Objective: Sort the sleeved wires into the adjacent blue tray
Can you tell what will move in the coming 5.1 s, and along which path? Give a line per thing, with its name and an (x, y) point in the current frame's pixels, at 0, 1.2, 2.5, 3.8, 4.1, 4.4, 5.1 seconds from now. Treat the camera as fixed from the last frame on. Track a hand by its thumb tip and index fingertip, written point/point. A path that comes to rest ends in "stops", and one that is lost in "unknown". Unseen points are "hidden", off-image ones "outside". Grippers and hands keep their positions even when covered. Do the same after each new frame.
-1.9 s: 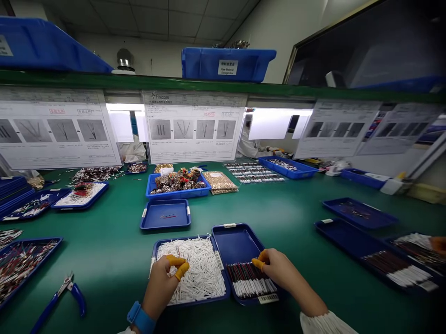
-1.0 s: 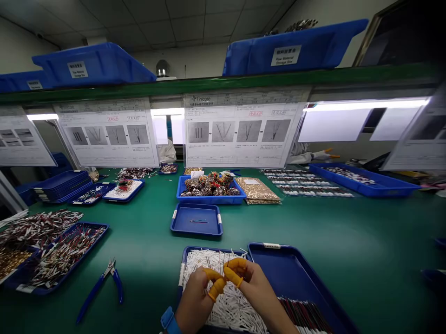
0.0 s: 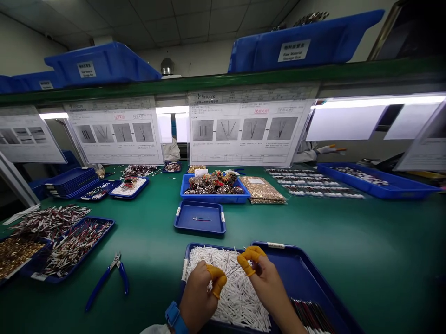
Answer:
thin red and black wire bundle: (226, 264) (217, 256) (228, 265) (228, 266) (230, 267) (231, 270) (231, 272)
left hand: (220, 280)/(226, 284) (215, 269)/(216, 271) (220, 278)/(224, 280) (219, 277)/(223, 280) (219, 282)/(225, 282) (221, 283)/(226, 283) (223, 285)/(228, 284)
right hand: (238, 256)/(239, 260) (242, 295)/(233, 298) (244, 258)/(246, 253) (241, 263)/(240, 255) (247, 257)/(245, 250) (246, 257)/(242, 251) (241, 260)/(242, 254)

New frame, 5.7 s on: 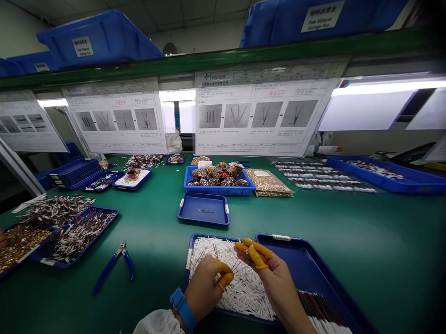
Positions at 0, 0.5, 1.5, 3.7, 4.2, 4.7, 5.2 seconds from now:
thin red and black wire bundle: (236, 263) (236, 265) (235, 269) (326, 302) hidden hidden hidden
left hand: (228, 275)/(233, 275) (229, 278)/(233, 277) (239, 279)/(238, 282) unknown
right hand: (249, 248)/(244, 241) (249, 248)/(244, 241) (233, 259)/(237, 249) (317, 276)/(319, 280) (327, 298)/(325, 289) (340, 308)/(336, 305) (219, 251)/(221, 249)

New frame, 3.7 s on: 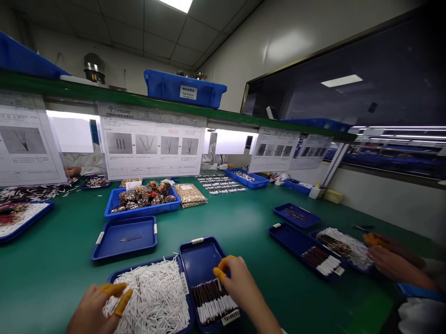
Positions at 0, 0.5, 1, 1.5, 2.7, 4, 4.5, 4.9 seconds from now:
right hand: (214, 265)/(215, 267) (223, 279)/(222, 272) (228, 282)/(227, 281) (142, 282)/(145, 278) (148, 281)/(149, 275) (154, 268)/(157, 268) (156, 270)/(159, 267) (168, 262)/(170, 262)

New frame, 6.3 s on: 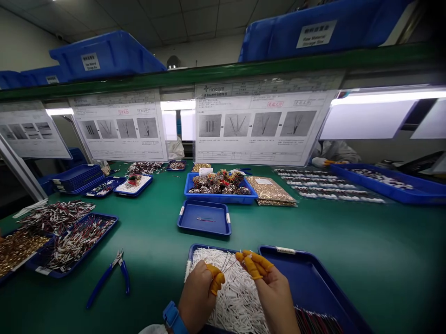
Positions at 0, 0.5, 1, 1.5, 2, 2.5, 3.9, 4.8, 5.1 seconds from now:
thin red and black wire bundle: (227, 263) (228, 264) (228, 264) (228, 264) (228, 265) (232, 268) (234, 277) (228, 276) (227, 266)
left hand: (211, 281)/(220, 287) (213, 281)/(222, 287) (214, 280)/(222, 287) (213, 280)/(220, 287) (213, 282)/(221, 287) (213, 287)/(221, 294) (217, 290)/(225, 297) (229, 285)/(227, 297) (226, 278)/(226, 292)
right hand: (243, 260)/(243, 253) (246, 258)/(246, 253) (245, 259)/(243, 255) (244, 260)/(243, 254) (243, 260)/(242, 254) (249, 260)/(249, 253) (239, 267)/(238, 260) (227, 271)/(229, 262) (231, 267)/(227, 258)

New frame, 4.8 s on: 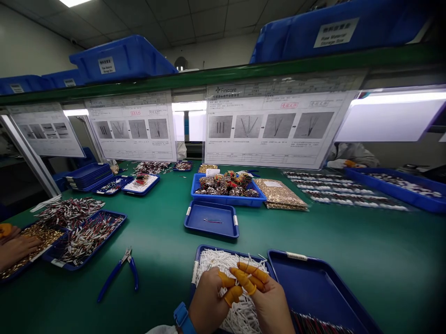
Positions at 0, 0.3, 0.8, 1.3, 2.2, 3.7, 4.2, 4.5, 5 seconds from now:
thin red and black wire bundle: (237, 278) (236, 269) (231, 271) (239, 276) hidden hidden hidden hidden hidden
left hand: (238, 288)/(236, 300) (235, 281)/(235, 294) (233, 286)/(234, 294) (242, 295)/(236, 299) (209, 271)/(209, 271) (217, 278)/(222, 277) (218, 276)/(220, 277) stops
right hand: (236, 274)/(238, 264) (241, 269)/(236, 260) (230, 282)/(232, 273) (235, 276)/(236, 269) (340, 316)/(337, 316) (229, 269)/(230, 271) (237, 264)/(238, 267) (238, 263)/(237, 261) (244, 266)/(240, 259)

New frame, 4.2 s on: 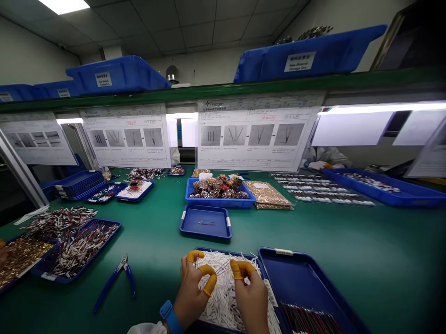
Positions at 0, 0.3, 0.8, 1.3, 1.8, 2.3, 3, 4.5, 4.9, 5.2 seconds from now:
right hand: (232, 262)/(233, 266) (232, 262)/(231, 260) (237, 263)/(234, 258) (243, 269)/(241, 270) (235, 280)/(228, 281) (230, 273)/(229, 268) (236, 264)/(239, 258) (240, 264)/(235, 260) (239, 264)/(237, 258) (228, 272)/(231, 261)

